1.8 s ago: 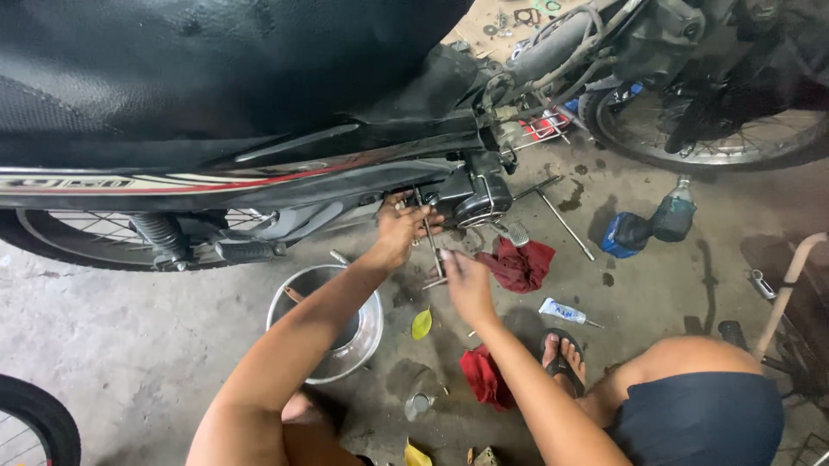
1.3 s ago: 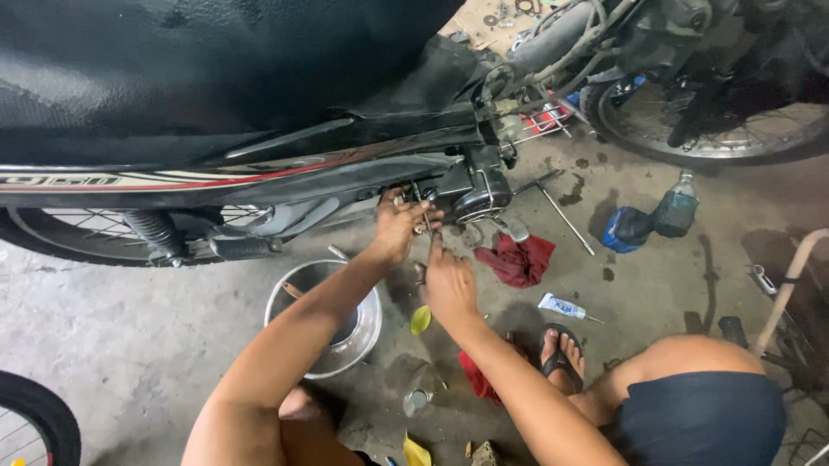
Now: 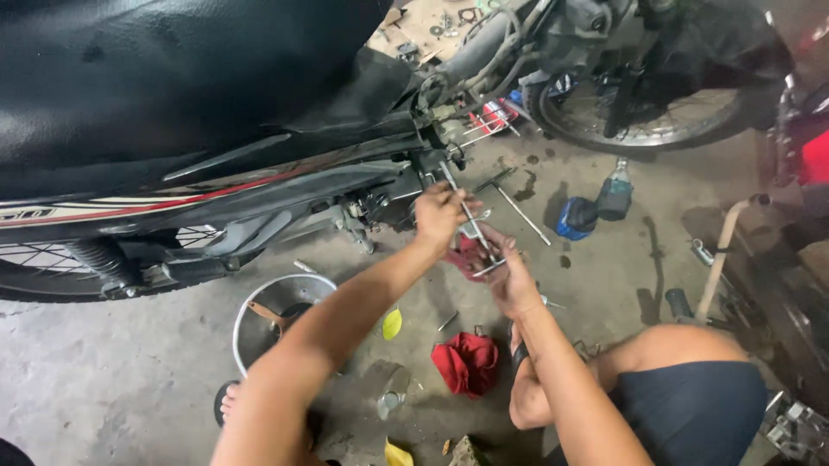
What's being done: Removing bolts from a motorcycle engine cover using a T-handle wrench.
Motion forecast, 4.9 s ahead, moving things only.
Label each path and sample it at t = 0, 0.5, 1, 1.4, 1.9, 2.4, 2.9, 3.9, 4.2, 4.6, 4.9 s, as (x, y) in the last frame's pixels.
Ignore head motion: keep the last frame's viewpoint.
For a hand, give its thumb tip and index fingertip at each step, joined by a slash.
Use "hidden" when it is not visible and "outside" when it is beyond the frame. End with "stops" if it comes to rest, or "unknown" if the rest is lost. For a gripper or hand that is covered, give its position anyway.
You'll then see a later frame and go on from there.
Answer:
silver T-handle wrench: (469, 217) (475, 202) (476, 198) (474, 197) (477, 214) (482, 203) stops
left hand: (463, 191)/(456, 188) (482, 199)/(472, 196) (483, 191)/(475, 189) (482, 193)/(476, 190) (489, 213)/(485, 215) (494, 200)/(482, 210) (470, 189)/(483, 193) (479, 222)/(478, 223) (486, 234)/(483, 228) (498, 227)/(499, 224) (495, 223)/(496, 225)
right hand: (505, 233)/(482, 227) (489, 231)/(487, 218) (490, 233)/(488, 212) (490, 237)/(491, 215) (515, 238)/(507, 247) (508, 219)/(502, 215) (485, 227)/(493, 223) (487, 224)/(496, 220) (479, 219)/(490, 217) (472, 210)/(481, 207) (472, 209)/(480, 203)

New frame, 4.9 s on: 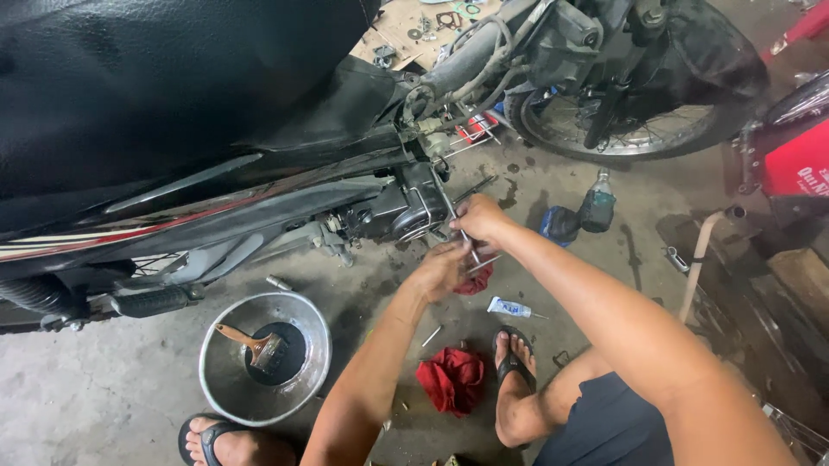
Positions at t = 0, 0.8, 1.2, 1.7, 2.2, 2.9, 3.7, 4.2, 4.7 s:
left hand: (474, 243)/(475, 244) (479, 241)/(476, 241) (467, 229)/(468, 233) (456, 220)/(454, 224) (460, 221)/(460, 222) (477, 235)/(475, 236) (488, 236)/(481, 244) (517, 258)/(479, 238) (510, 259)/(472, 246)
right hand: (450, 226)/(458, 219) (451, 219)/(457, 212) (463, 261)/(459, 237) (470, 242)/(470, 254) (475, 256)/(476, 247) (467, 250)/(471, 255) (474, 260)/(479, 262) (513, 300)/(516, 303) (486, 267)/(488, 272)

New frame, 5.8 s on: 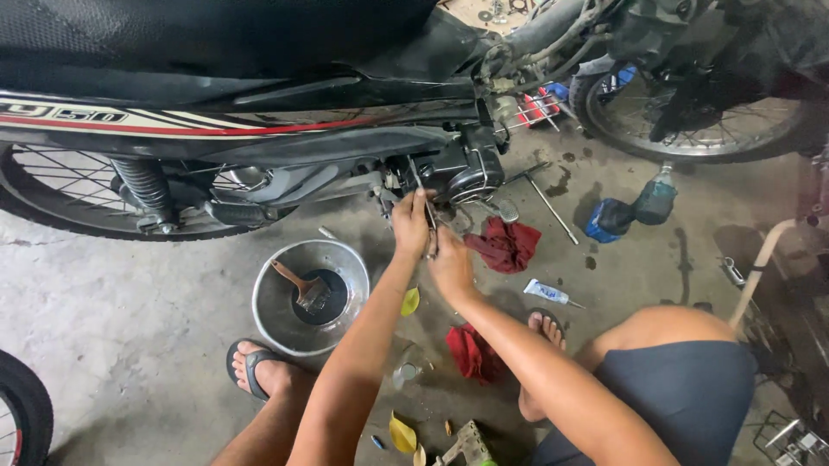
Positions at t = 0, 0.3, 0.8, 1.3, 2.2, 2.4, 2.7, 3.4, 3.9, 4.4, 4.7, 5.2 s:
silver T-handle wrench: (425, 205) (423, 200) (421, 195) (421, 197) (415, 220) stops
left hand: (421, 191)/(434, 198) (418, 187)/(436, 189) (429, 196)/(436, 214) (426, 199)/(427, 215) (415, 209)/(424, 208) (419, 212)/(417, 212) (427, 212)/(414, 217) (416, 209)/(410, 212) stops
right hand: (432, 235)/(435, 244) (433, 231)/(433, 226) (412, 237)/(428, 217) (408, 234)/(423, 219) (422, 261)/(426, 248) (413, 250)/(423, 251) (414, 239)/(418, 246) (417, 249)/(419, 248) stops

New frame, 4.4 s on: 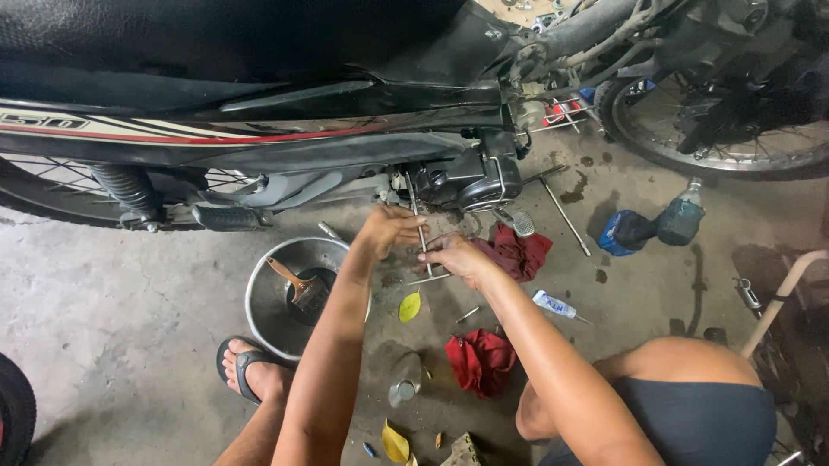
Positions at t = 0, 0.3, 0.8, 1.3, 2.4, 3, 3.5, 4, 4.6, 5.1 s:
silver T-handle wrench: (420, 228) (418, 228) (417, 228) (419, 226) (419, 224) (417, 223) (415, 240) (423, 243) stops
left hand: (427, 217)/(418, 217) (425, 218)/(414, 217) (426, 219)/(416, 220) (425, 207)/(424, 216) (436, 243)/(428, 259) (432, 243)/(423, 256) (407, 214)/(401, 201) (418, 211)/(414, 199) (433, 227)/(433, 225) (433, 225)/(430, 226)
right hand: (419, 260)/(425, 262) (418, 259)/(424, 259) (418, 259)/(424, 257) (418, 255)/(415, 259) (420, 246)/(410, 254) (422, 252)/(414, 257) (423, 265)/(413, 273) (419, 263)/(423, 268) (437, 257)/(431, 256) (416, 264)/(419, 266)

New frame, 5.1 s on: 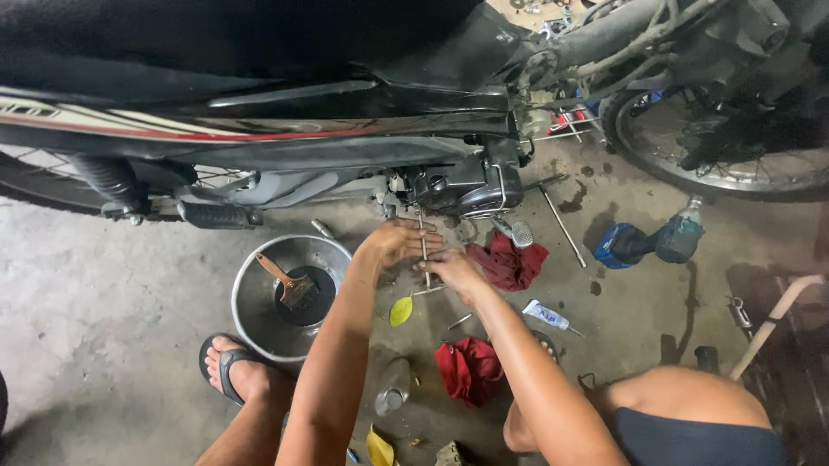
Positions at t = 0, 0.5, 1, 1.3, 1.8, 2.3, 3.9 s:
left hand: (434, 228)/(431, 228) (432, 229)/(424, 227) (429, 224)/(412, 211) (425, 223)/(397, 207) (423, 215)/(410, 201) (424, 219)/(413, 202) (420, 221)/(409, 211)
right hand: (416, 267)/(418, 269) (420, 268)/(424, 265) (425, 274)/(430, 272) (432, 294)/(433, 268) (431, 302)/(451, 287) (448, 279)/(421, 280) (457, 283)/(439, 277)

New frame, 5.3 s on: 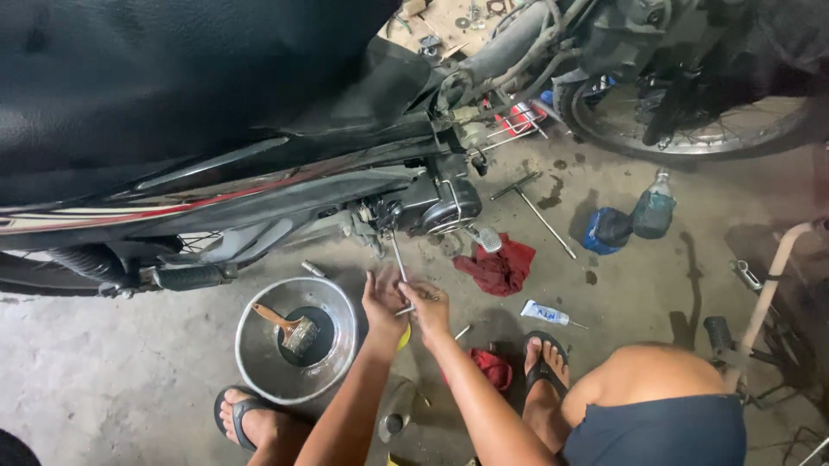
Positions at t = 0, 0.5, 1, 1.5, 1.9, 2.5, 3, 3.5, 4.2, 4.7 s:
left hand: (374, 266)/(393, 270) (384, 270)/(390, 277) (415, 294)/(405, 294) (429, 310)/(412, 325) (379, 272)/(398, 279) (416, 290)/(411, 286) (421, 301)/(423, 312) (425, 266)/(415, 278) (401, 289)/(400, 281) (403, 277)/(399, 276)

